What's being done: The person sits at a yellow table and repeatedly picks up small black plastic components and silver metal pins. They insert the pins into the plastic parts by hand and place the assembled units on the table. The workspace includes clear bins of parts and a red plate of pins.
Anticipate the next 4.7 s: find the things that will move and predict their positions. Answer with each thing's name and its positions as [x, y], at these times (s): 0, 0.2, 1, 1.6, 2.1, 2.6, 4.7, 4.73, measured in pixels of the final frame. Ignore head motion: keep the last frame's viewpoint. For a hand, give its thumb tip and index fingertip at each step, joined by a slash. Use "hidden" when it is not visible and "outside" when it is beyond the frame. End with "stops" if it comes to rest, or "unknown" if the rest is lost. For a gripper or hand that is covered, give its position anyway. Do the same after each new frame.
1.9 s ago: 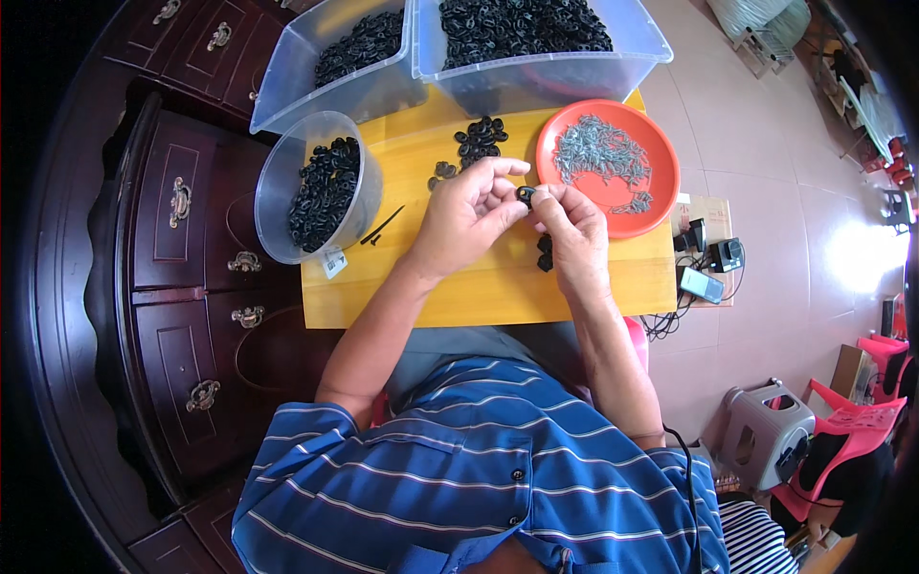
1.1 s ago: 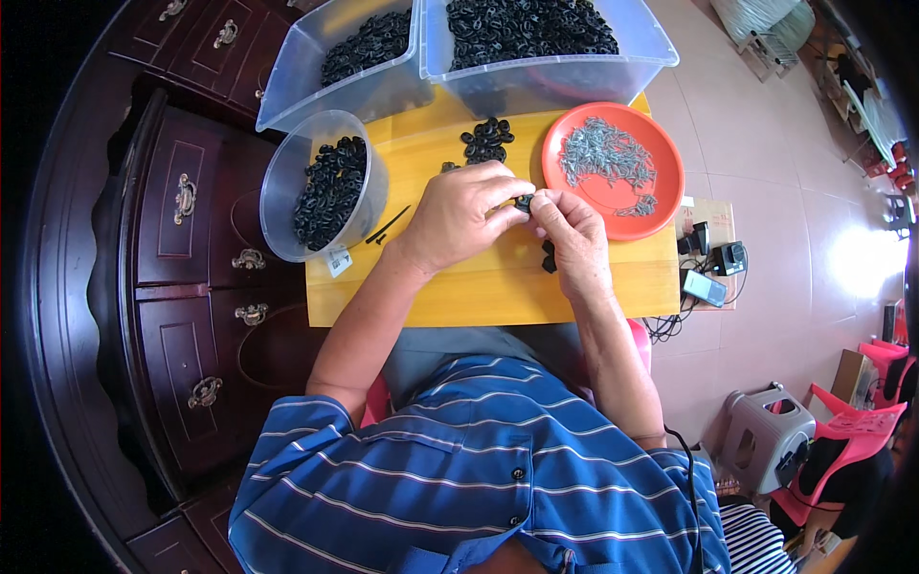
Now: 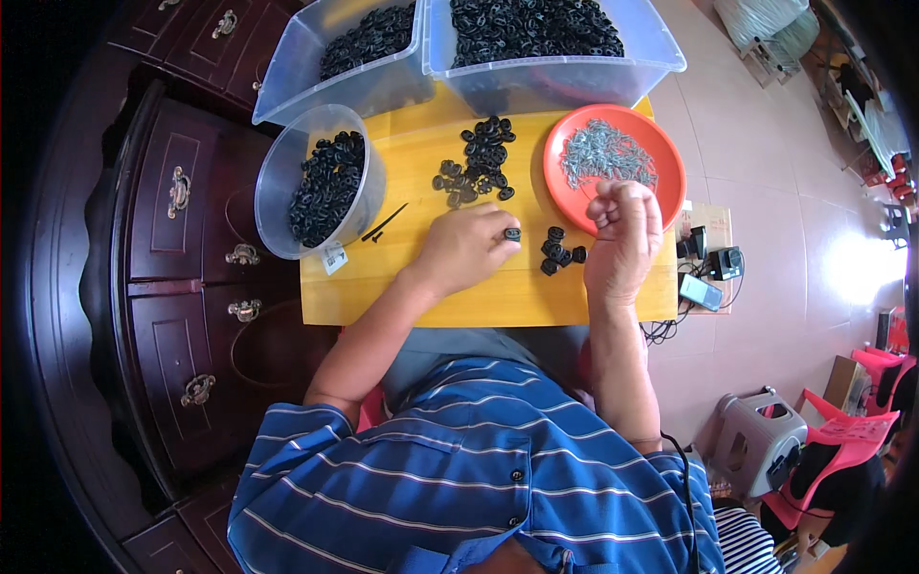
left hand: [515, 246]/[512, 229] [531, 246]/[530, 227] [586, 184]/[580, 181] [578, 171]/[574, 163] [543, 197]/[538, 186] [529, 222]/[526, 209] [459, 242]/[460, 243] [461, 243]/[462, 245]
right hand: [625, 187]/[610, 192] [567, 221]/[559, 231] [542, 360]/[528, 346] [547, 259]/[534, 260] [568, 189]/[551, 195] [550, 201]/[540, 214] [479, 246]/[478, 256] [479, 245]/[477, 254]

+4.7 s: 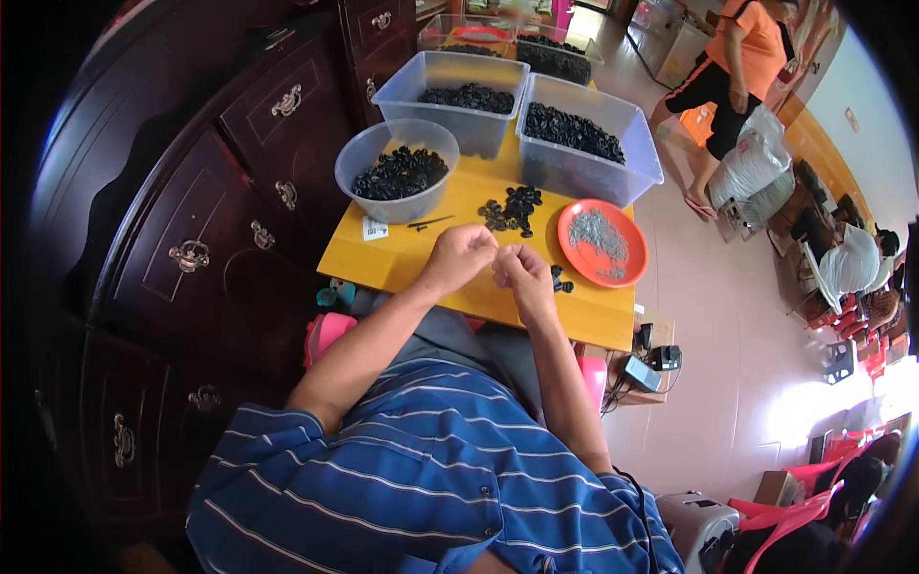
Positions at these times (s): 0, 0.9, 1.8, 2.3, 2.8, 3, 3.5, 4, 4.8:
black oval plastic buckle: hidden hidden hidden hidden [522, 268] [518, 272] [516, 268] [516, 269] [542, 264]
left hand: [492, 249]/[492, 251] [481, 251]/[479, 254] [472, 259]/[471, 262] [472, 259]/[472, 262] [501, 260]/[501, 265] [508, 261]/[508, 267] [507, 260]/[507, 265] [509, 265]/[509, 270] [531, 242]/[529, 235]
right hand: [506, 253]/[499, 263] [529, 236]/[529, 238] [516, 238]/[519, 233] [513, 235]/[519, 233] [525, 267]/[526, 261] [522, 271]/[524, 264] [519, 270]/[521, 264] [519, 272]/[519, 268] [549, 264]/[551, 260]

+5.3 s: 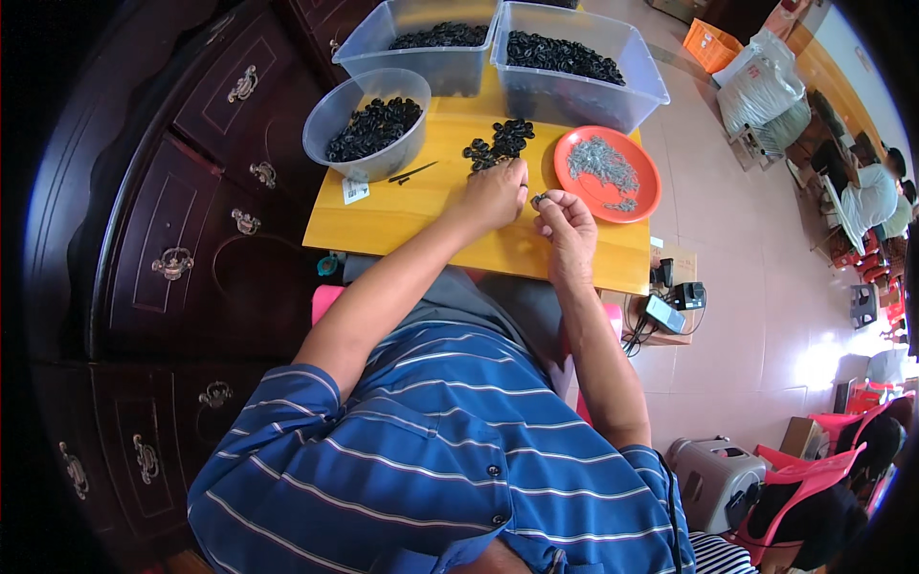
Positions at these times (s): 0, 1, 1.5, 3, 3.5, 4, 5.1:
black oval plastic buckle: [538, 201] [538, 202] [539, 200] [518, 204] [519, 209] stops
left hand: [522, 188]/[517, 178] [537, 151]/[538, 144] [529, 175]/[529, 164] [519, 215]/[523, 198] [518, 225]/[528, 200] [523, 216]/[526, 195] [523, 217]/[527, 203]
right hand: [545, 202]/[548, 198] [553, 201]/[555, 196] [552, 200]/[554, 195] [529, 210]/[529, 204] [528, 208]/[521, 213] [538, 205]/[528, 205] [545, 209]/[536, 211]

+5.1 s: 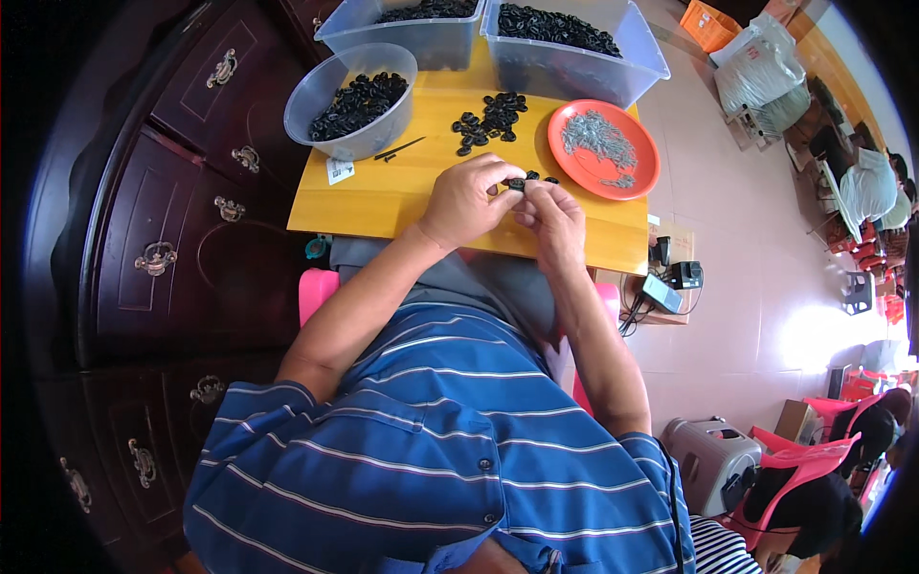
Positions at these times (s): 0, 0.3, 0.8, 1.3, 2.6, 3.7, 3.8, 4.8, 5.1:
bunch of assembled black buckles: [541, 179] [541, 179] [583, 196] hidden [517, 294] hidden hidden hidden hidden
left hand: [515, 193]/[518, 178] [517, 189]/[517, 173] [538, 202]/[548, 172] [561, 222]/[575, 199] [532, 269]/[546, 258] [494, 222]/[501, 211] [493, 221]/[500, 210] [496, 162]/[498, 128] [509, 177]/[514, 140]
right hand: [538, 185]/[528, 187] [586, 202]/[583, 196] [540, 200]/[557, 180] [588, 224]/[573, 220] [531, 265]/[521, 265] outside outside [492, 192]/[474, 207] [480, 195]/[463, 209]

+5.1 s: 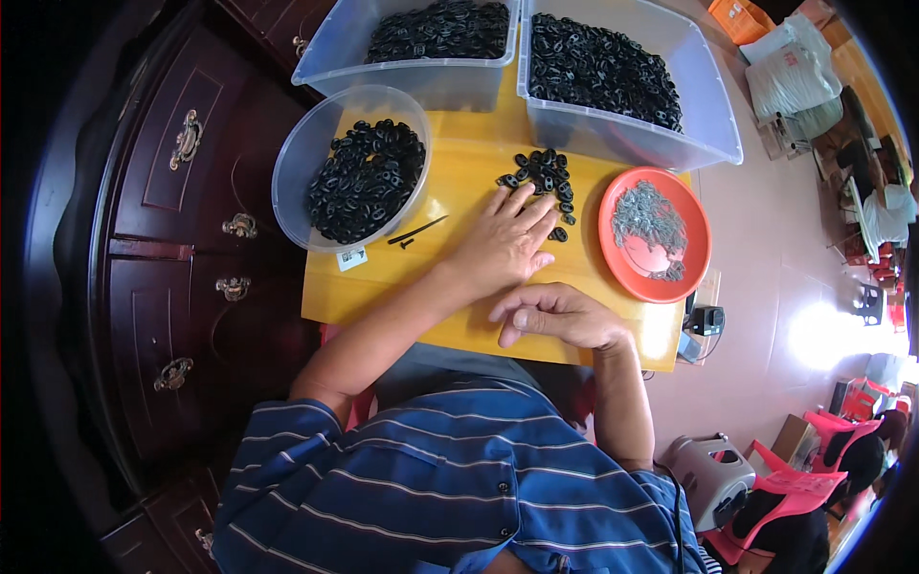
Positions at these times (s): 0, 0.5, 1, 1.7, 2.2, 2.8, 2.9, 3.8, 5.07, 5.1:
black oval plastic buckle: hidden hidden hidden hidden [554, 248] [516, 281] [499, 293] [504, 292] [572, 245] [572, 245]
left hand: [544, 259]/[552, 213] [556, 244]/[561, 195] [539, 230]/[539, 196] [544, 200]/[543, 197] [548, 248]/[548, 244] [591, 224]/[595, 215] [610, 230]/[613, 223] [627, 216]/[630, 212] [549, 244]/[562, 226] [550, 244]/[563, 225]
right hand: [516, 318]/[497, 320] [509, 341]/[493, 330] [511, 336]/[496, 329] [513, 319]/[498, 312] [563, 250]/[549, 252] [528, 280]/[528, 280] [514, 292]/[514, 290] [514, 288]/[508, 283] [580, 248]/[574, 239] [579, 248]/[574, 239]

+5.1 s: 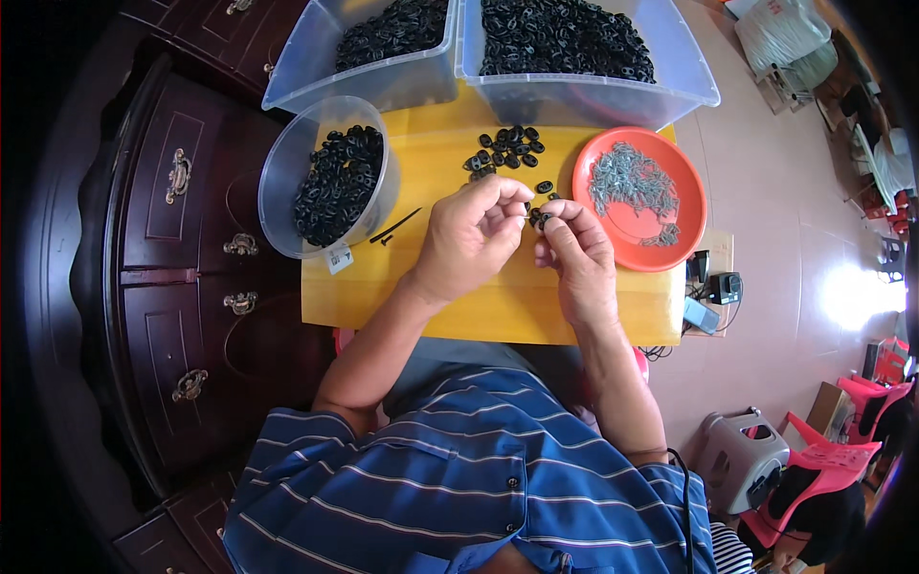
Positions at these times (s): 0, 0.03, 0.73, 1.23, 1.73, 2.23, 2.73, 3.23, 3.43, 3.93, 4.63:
black oval plastic buckle: [544, 220] [544, 220] [535, 220] [536, 221] [582, 207] [571, 207] stops
small black plastic piece: hidden hidden hidden hidden [508, 218] [512, 218] [528, 218] [572, 276] stops
left hand: [516, 221]/[525, 200] [517, 221]/[526, 199] [518, 223]/[529, 198] [519, 225]/[532, 194] [499, 224]/[507, 210] [509, 220]/[506, 212] [522, 226]/[524, 208] [564, 288]/[578, 268] [562, 292]/[574, 270] stops
right hand: [552, 221]/[546, 213] [551, 222]/[546, 213] [541, 228]/[541, 218] [542, 228]/[542, 215] [588, 208]/[587, 198] [579, 210]/[578, 199] stops

